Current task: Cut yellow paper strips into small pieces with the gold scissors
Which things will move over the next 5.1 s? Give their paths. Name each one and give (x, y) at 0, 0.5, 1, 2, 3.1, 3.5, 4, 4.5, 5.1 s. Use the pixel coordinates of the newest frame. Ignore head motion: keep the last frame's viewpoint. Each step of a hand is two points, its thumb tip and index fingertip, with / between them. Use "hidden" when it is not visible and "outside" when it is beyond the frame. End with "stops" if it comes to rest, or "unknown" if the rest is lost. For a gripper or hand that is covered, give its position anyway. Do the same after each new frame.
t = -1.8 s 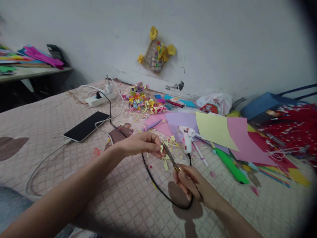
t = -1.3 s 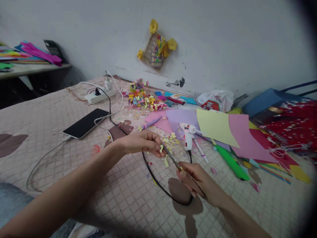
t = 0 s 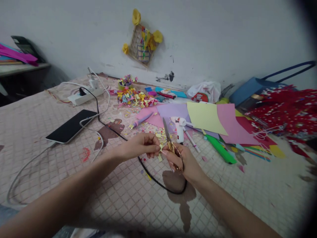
gold-handled scissors: (171, 145) (169, 147) (172, 142) (174, 143) (167, 152) (167, 151) (167, 151) (170, 151) (173, 153)
small yellow paper strip: (161, 151) (162, 154) (163, 147) (163, 149) (157, 132) (157, 131) (156, 131) (158, 132) (158, 134)
left hand: (163, 149)/(159, 151) (164, 152)/(161, 153) (165, 147)/(160, 149) (163, 150)/(161, 152) (157, 133)/(155, 136) (156, 132)/(155, 136) (156, 132)/(154, 136) (159, 133)/(155, 137) (159, 135)/(155, 138)
right hand: (162, 152)/(164, 156) (163, 156)/(164, 158) (166, 146)/(167, 153) (167, 147)/(169, 155) (162, 154)/(166, 163) (162, 154)/(165, 163) (162, 154)/(167, 163) (166, 154)/(170, 164) (169, 154)/(177, 166)

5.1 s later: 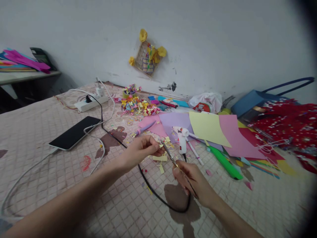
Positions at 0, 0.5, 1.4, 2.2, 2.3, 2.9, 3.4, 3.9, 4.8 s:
small yellow paper strip: (161, 145) (161, 146) (161, 147) (162, 145) (162, 145) (161, 144) (161, 144) (161, 145) (166, 164)
left hand: (162, 146)/(158, 150) (162, 147)/(159, 150) (163, 148)/(159, 151) (162, 146)/(159, 149) (162, 146)/(158, 149) (161, 145)/(158, 148) (161, 145)/(158, 148) (163, 146)/(159, 149) (169, 163)/(165, 166)
right hand: (173, 167)/(181, 181) (173, 168)/(182, 180) (173, 170)/(182, 182) (172, 169)/(177, 181) (171, 168)/(178, 181) (169, 166)/(177, 179) (169, 166)/(177, 179) (172, 162)/(175, 175) (170, 166)/(171, 169)

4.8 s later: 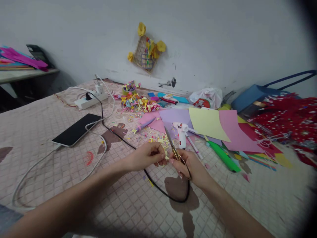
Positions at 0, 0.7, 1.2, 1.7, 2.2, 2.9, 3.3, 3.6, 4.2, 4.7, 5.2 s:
gold-handled scissors: (176, 153) (177, 151) (179, 163) (183, 168) (185, 170) (184, 170) (184, 170) (183, 168) (178, 165) (176, 165) (176, 165)
small yellow paper strip: (166, 157) (167, 153) (162, 146) (161, 148) (161, 149) (162, 149) (161, 149) (161, 148) (164, 145) stops
left hand: (169, 157)/(165, 159) (170, 157)/(166, 157) (164, 147)/(160, 148) (163, 150)/(159, 150) (163, 151)/(160, 151) (163, 151)/(160, 151) (163, 151)/(160, 151) (163, 149)/(159, 150) (165, 146)/(162, 148) stops
right hand: (170, 160)/(171, 162) (168, 156)/(170, 160) (176, 167)/(183, 177) (181, 173)/(191, 182) (182, 173)/(191, 184) (181, 174)/(188, 184) (181, 176)/(195, 182) (180, 172)/(192, 180) (179, 168)/(178, 178) (177, 164)/(176, 177) (176, 166)/(174, 177)

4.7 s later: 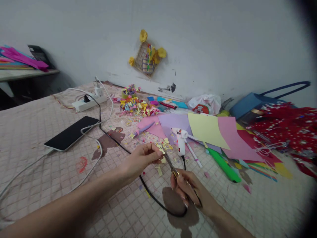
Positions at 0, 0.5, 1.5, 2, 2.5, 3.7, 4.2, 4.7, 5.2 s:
gold-handled scissors: (175, 174) (175, 174) (173, 173) (174, 173) (175, 169) (169, 159) stops
small yellow paper strip: (162, 152) (163, 151) (162, 153) (162, 152) (162, 151) (154, 145) (150, 140) (153, 140) (152, 143)
pink paper flower: hidden hidden hidden hidden (310, 153) hidden hidden hidden (187, 95)
left hand: (164, 153)/(160, 155) (165, 153)/(161, 156) (164, 153)/(162, 157) (165, 153)/(161, 156) (163, 151)/(159, 154) (155, 147)/(152, 149) (154, 142)/(149, 146) (157, 142)/(152, 147) (153, 144)/(151, 147)
right hand: (177, 174)/(175, 188) (175, 176)/(173, 188) (169, 175)/(176, 188) (168, 178)/(177, 188) (174, 170)/(175, 182) unknown

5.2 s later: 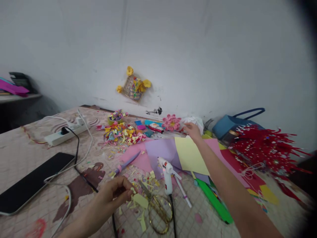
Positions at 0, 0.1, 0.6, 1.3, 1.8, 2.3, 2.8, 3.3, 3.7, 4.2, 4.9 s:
gold-handled scissors: (155, 204) (155, 204) (155, 204) (156, 203) (156, 211) (156, 212) (159, 209) (158, 234) outside outside (161, 232)
small yellow paper strip: (133, 190) (133, 189) (134, 179) (136, 207) (142, 226) (143, 228) (145, 222) (139, 211) (138, 210) (138, 211) (136, 221)
left hand: (133, 192)/(131, 195) (133, 191)/(131, 195) (134, 185)/(133, 184) (138, 212)/(134, 211) (143, 233)/(141, 234) (144, 230)/(142, 232) (148, 229)/(145, 229) (139, 215)/(137, 214) (139, 214)/(136, 213) (139, 214)/(136, 212) (135, 228)/(135, 223)
right hand: (185, 124)/(185, 122) (189, 130)/(189, 129) (184, 188)/(183, 189) (157, 218)/(157, 210) (143, 231)/(146, 233) (143, 229)/(147, 231) (146, 222)/(149, 226) outside outside outside outside

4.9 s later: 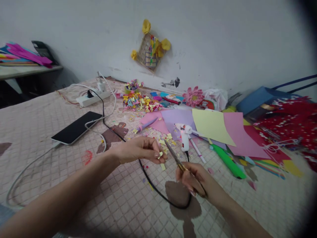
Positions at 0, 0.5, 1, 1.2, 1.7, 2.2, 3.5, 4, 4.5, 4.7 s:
gold-handled scissors: (181, 166) (172, 162) (177, 158) (177, 157) (185, 173) (186, 177) (185, 178) (186, 172) (177, 146) (178, 147)
small yellow paper strip: (160, 155) (163, 171) (167, 165) (166, 163) (161, 155) (160, 157) (160, 159) (161, 155) (164, 150) (164, 151)
left hand: (161, 158)/(159, 156) (165, 175)/(162, 175) (169, 167)/(167, 168) (167, 165)/(165, 166) (162, 160)/(160, 159) (161, 161)/(159, 159) (160, 163)/(159, 163) (162, 158)/(160, 157) (164, 150)/(161, 152) (165, 151)/(162, 153)
right hand: (181, 170)/(178, 181) (164, 172)/(166, 173) (167, 165)/(170, 167) (169, 163)/(172, 169) (185, 176)/(186, 188) (188, 182)/(190, 192) (186, 181)/(191, 194) (184, 173)/(185, 185) (167, 149)/(169, 155) (169, 151)/(172, 159)

